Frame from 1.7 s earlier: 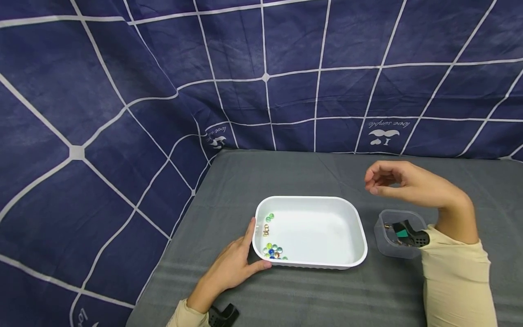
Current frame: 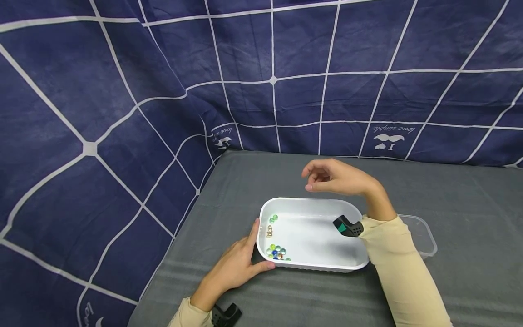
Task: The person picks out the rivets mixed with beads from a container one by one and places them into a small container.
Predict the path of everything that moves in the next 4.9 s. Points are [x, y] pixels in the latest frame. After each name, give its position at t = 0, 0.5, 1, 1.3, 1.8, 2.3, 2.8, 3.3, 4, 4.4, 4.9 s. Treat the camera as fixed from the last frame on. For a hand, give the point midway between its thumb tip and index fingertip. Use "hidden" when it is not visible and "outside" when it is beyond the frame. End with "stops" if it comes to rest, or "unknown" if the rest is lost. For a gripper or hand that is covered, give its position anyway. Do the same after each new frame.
right hand: [304, 186] [288, 184] [278, 188] [276, 198] [274, 206] [273, 218] [273, 229] [271, 232] stops

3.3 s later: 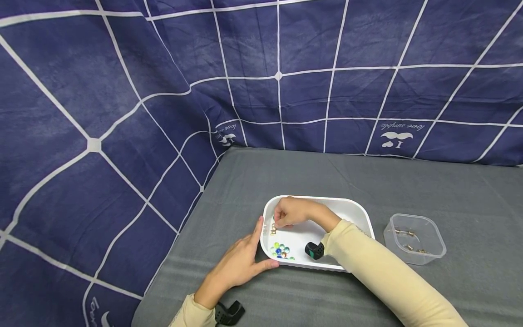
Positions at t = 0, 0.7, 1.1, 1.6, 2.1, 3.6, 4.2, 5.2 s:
small metal rivet: [273, 225] [273, 226] [273, 227] [273, 228] [274, 228] [275, 225] [280, 220] [291, 219]
right hand: [275, 230] [273, 230] [273, 229] [272, 231] [274, 233] [276, 229] [279, 223] [292, 222]

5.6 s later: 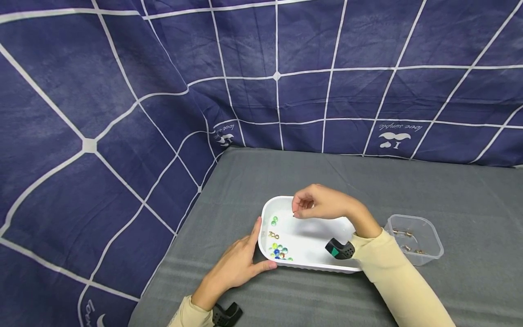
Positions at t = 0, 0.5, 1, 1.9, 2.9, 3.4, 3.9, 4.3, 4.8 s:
small metal rivet: [293, 216] [313, 208] [335, 200] [374, 191] [421, 186] [434, 189] [425, 237] stops
right hand: [295, 219] [315, 211] [336, 203] [378, 193] [427, 185] [444, 186] [444, 187] [438, 187] [421, 189]

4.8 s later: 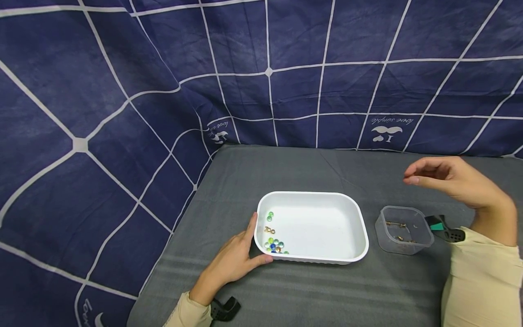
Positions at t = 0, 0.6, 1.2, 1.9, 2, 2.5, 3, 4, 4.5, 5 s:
right hand: [411, 180] [400, 181] [381, 183] [366, 183] [362, 183] [348, 180] [331, 177] [297, 183] [281, 193] [276, 209]

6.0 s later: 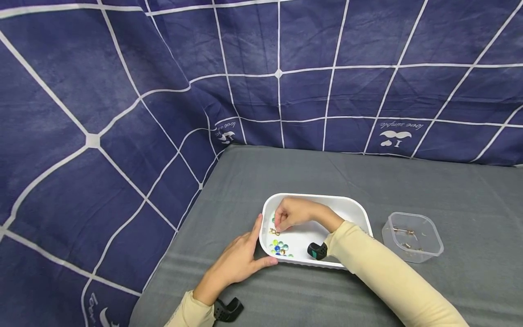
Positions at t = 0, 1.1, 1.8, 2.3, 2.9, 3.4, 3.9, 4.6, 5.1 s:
gold metal rivet: [277, 233] [279, 235] [278, 236] [279, 234] [280, 230] [282, 220] [291, 207] [331, 198] [350, 194]
right hand: [276, 233] [278, 241] [276, 243] [277, 242] [279, 236] [280, 226] [290, 214] [331, 206] [352, 199]

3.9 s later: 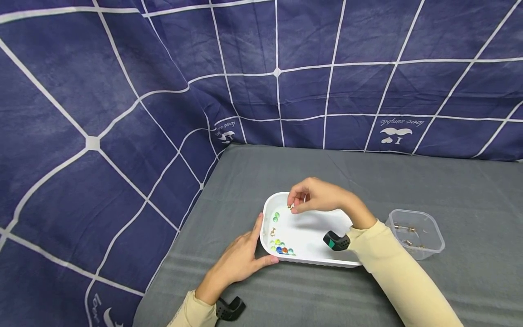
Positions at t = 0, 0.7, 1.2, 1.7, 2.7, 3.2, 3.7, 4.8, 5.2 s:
gold metal rivet: [291, 206] [331, 197] [350, 192] [372, 186] [397, 181] [411, 179] [427, 178] [406, 238] [406, 238]
right hand: [290, 213] [331, 204] [352, 197] [374, 192] [400, 186] [414, 184] [429, 182] [441, 182] [437, 182]

